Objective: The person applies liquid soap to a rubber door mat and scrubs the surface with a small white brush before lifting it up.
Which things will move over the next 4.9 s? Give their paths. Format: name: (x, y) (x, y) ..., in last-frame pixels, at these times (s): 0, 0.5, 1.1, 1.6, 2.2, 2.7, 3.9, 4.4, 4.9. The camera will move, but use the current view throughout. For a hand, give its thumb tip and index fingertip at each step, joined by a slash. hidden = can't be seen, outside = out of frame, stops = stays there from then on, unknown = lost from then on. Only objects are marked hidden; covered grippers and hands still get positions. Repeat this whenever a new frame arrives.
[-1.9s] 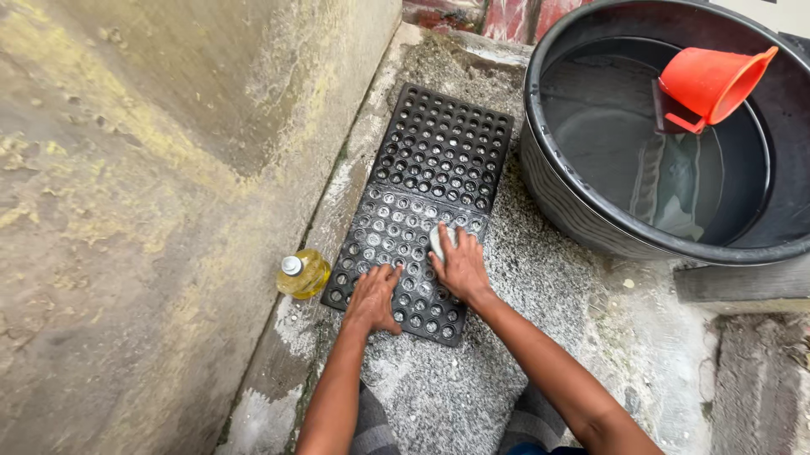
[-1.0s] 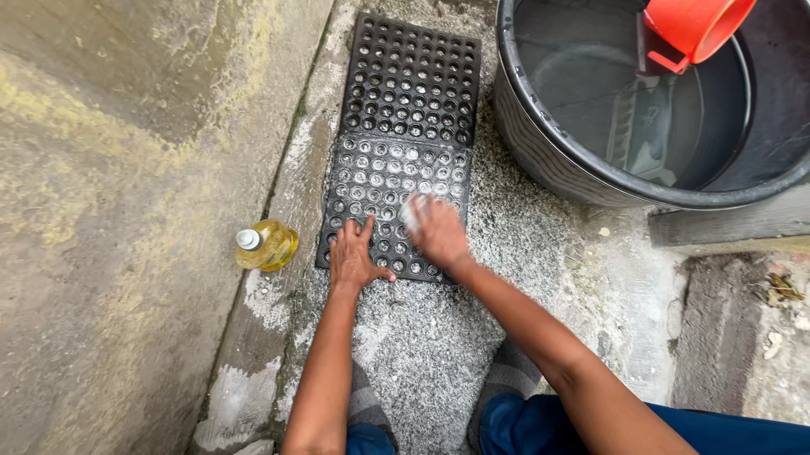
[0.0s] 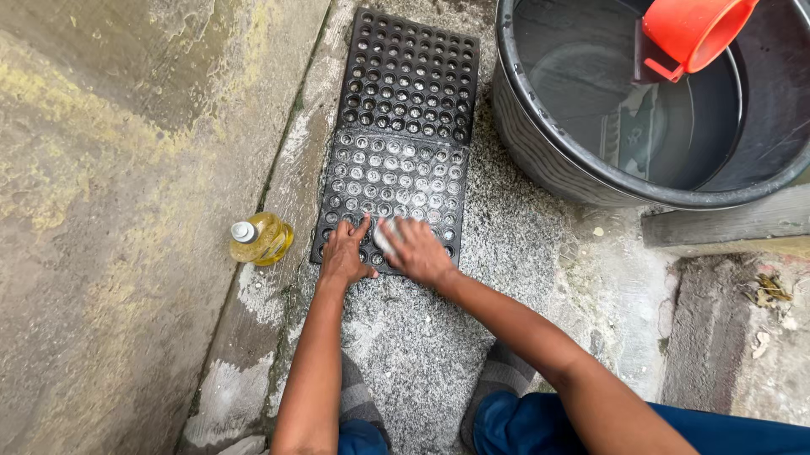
small white scrub brush: (387, 236) (387, 255) (394, 236) (430, 195) (412, 213) (395, 246) (401, 238) (431, 207) (449, 203)
left hand: (375, 278)/(369, 217) (375, 279)/(369, 221) (376, 275)/(370, 227) (377, 266)/(376, 236) (380, 260)/(371, 230) (373, 248)/(368, 229) (368, 251)/(377, 231) (385, 249)/(386, 232) (380, 251)/(385, 233)
right hand: (383, 252)/(382, 219) (382, 269)/(380, 233) (390, 254)/(389, 220) (417, 206)/(425, 175) (405, 228)/(409, 195) (393, 263)/(390, 228) (395, 257)/(400, 222) (417, 220)/(431, 190) (436, 212)/(453, 187)

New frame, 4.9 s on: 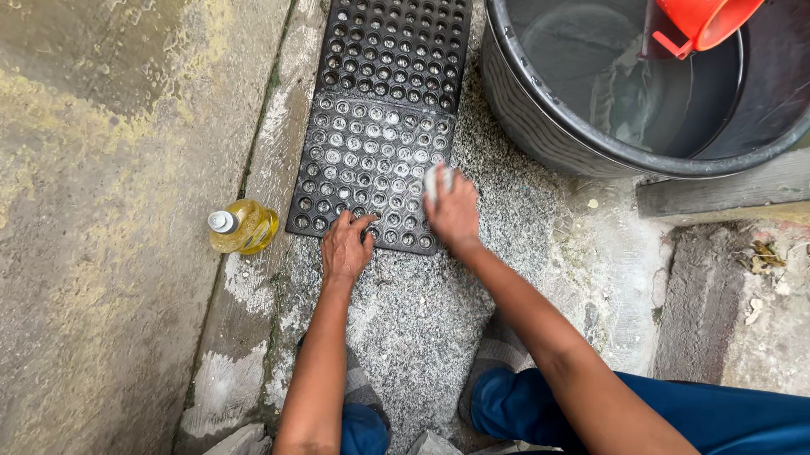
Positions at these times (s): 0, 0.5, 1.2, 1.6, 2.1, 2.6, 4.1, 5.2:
small white scrub brush: (438, 183) (403, 233) (425, 189) (401, 219) (392, 229) (405, 182) (448, 179) (391, 204)
black perforated rubber door mat: (383, 106) (383, 106) (383, 106) (383, 106) (383, 106) (373, 105) (402, 107) (408, 111)
left hand: (368, 235)/(373, 218) (361, 236)/(363, 220) (359, 231)/(364, 218) (360, 231)/(364, 220) (353, 228)/(360, 223) (358, 227)/(356, 214) (361, 220)/(332, 219) (366, 229)/(360, 229)
right hand: (425, 193)/(442, 166) (392, 249)/(405, 214) (413, 203)/(426, 170) (397, 239)/(395, 202) (382, 247)/(389, 211) (393, 197)/(402, 164) (432, 187)/(452, 158) (383, 219)/(390, 180)

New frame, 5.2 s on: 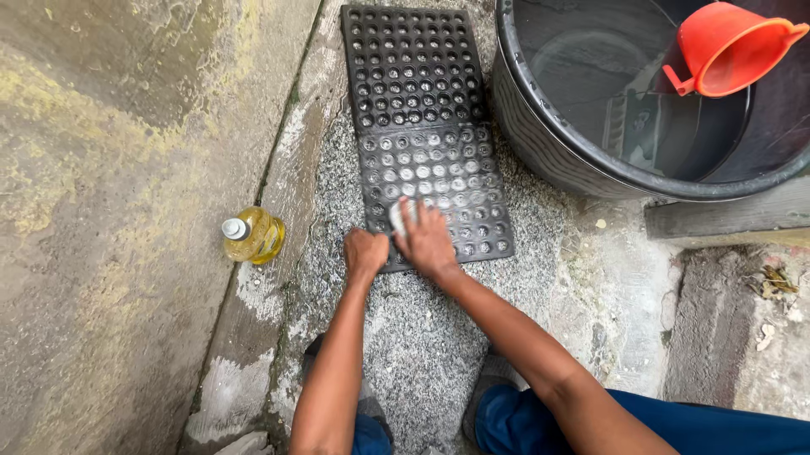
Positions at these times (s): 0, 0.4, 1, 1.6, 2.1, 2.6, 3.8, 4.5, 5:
small white scrub brush: (404, 217) (391, 228) (420, 222) (424, 232) (377, 202) (385, 188) (390, 200) (375, 199) (401, 243)
left hand: (378, 241)/(372, 241) (372, 247)/(357, 207) (431, 243)/(425, 210) (429, 254)/(436, 218) (394, 216)/(371, 183) (400, 203)/(385, 168) (398, 220)/(390, 183) (385, 217)/(375, 181) (402, 266)/(409, 229)
right hand: (395, 231)/(404, 194) (387, 244)/(389, 194) (438, 198)/(445, 175) (437, 203)/(444, 180) (437, 216)/(446, 191) (435, 214)/(445, 191) (438, 214)/(444, 192) stops

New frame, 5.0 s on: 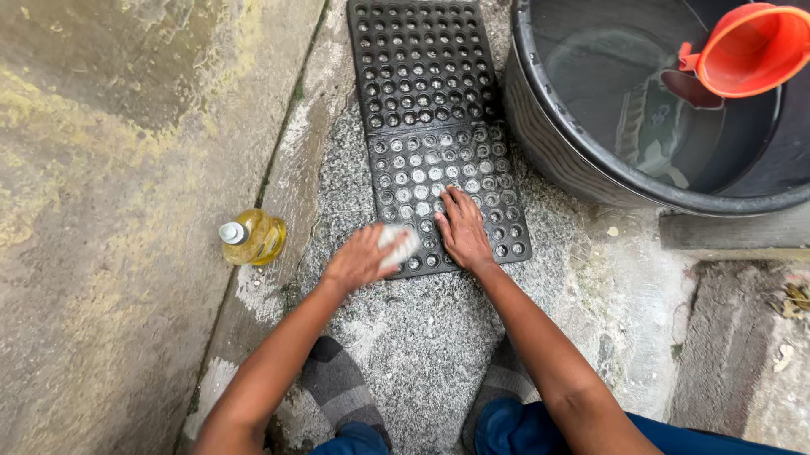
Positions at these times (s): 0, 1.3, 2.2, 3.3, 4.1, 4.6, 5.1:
small white scrub brush: (397, 245) (373, 215) (387, 160) (378, 163) (372, 196) (426, 171) (465, 187)
black perforated rubber door mat: (434, 129) (434, 129) (436, 116) (426, 140) (423, 144) (430, 147) (438, 152)
left hand: (398, 269)/(406, 232) (371, 256)/(347, 193) (383, 239)/(371, 212) (395, 262)/(374, 236) (390, 258)/(376, 248) (393, 263)/(378, 250) (388, 261)/(386, 250)
right hand: (438, 212)/(445, 190) (372, 239)/(367, 203) (379, 185)/(384, 147) (372, 186)/(373, 151) (373, 218)/(365, 185) (415, 189)/(420, 154) (449, 203)/(460, 170)

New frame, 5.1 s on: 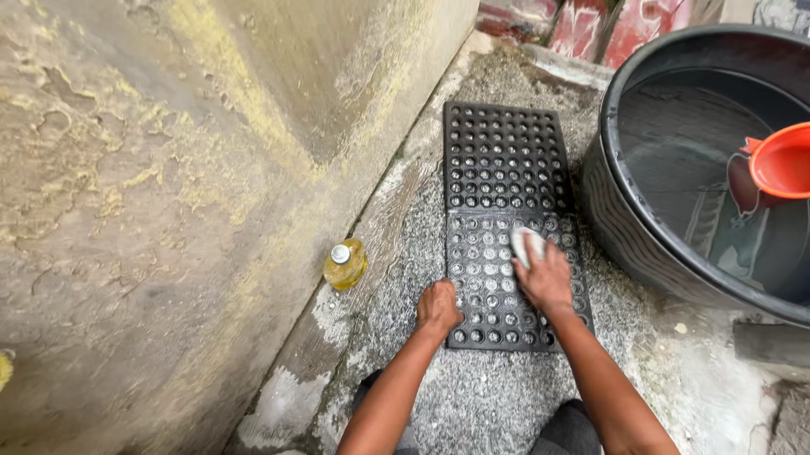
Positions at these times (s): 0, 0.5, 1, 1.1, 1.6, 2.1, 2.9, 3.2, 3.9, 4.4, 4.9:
small white scrub brush: (528, 248) (457, 252) (464, 262) (444, 264) (461, 270) (500, 252) (451, 282) (491, 257) (515, 255) (468, 292) (455, 293)
black perforated rubber door mat: (510, 214) (497, 197) (501, 200) (494, 191) (480, 184) (479, 175) stops
left hand: (447, 308)/(446, 298) (436, 293)/(425, 278) (436, 296)/(429, 276) (424, 285)/(418, 268) (434, 294)/(432, 261) (409, 280)/(422, 273) (431, 274)/(433, 260) (434, 282)/(433, 261) (439, 286)/(429, 265) (439, 285)/(430, 266) (435, 279)/(432, 267)
right hand: (512, 261)/(524, 233) (455, 270)/(456, 240) (453, 279)/(464, 247) (436, 282)/(440, 250) (449, 285)/(461, 256) (482, 265)/(499, 240) (443, 300)/(453, 268) (480, 272)/(489, 244) (501, 269)/(516, 243) (461, 310)/(461, 279) (450, 316)/(452, 281)

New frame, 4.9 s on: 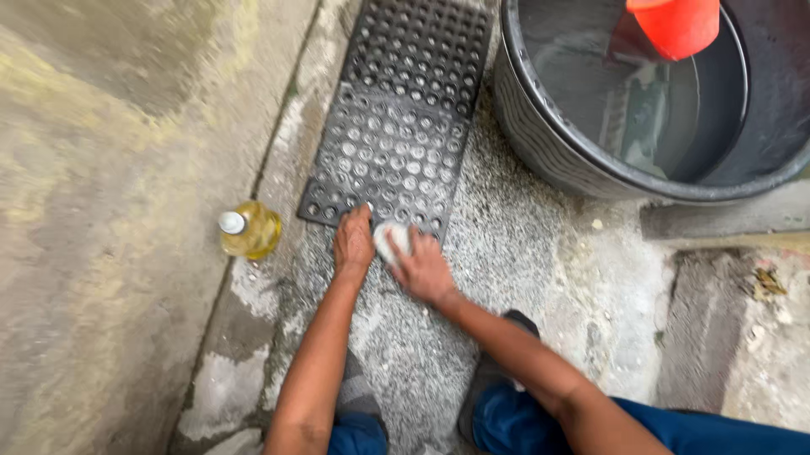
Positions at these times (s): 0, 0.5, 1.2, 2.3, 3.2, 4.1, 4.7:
small white scrub brush: (392, 243) (441, 209) (400, 218) (427, 213) (402, 226) (415, 214) (411, 213)
black perforated rubber door mat: (402, 102) (407, 109) (403, 106) (400, 105) (403, 107) (427, 102) (430, 100)
left hand: (371, 230)/(367, 218) (369, 239)/(368, 213) (368, 242)/(365, 219) (343, 230)/(308, 198) (349, 239)/(303, 194) (374, 236)/(368, 210) (379, 234)/(372, 214)
right hand: (390, 266)/(387, 230) (426, 223)/(438, 192) (389, 237)/(396, 206) (414, 226)/(426, 197) (392, 247)/(403, 215) (406, 230)/(418, 196) (405, 233)/(410, 199)

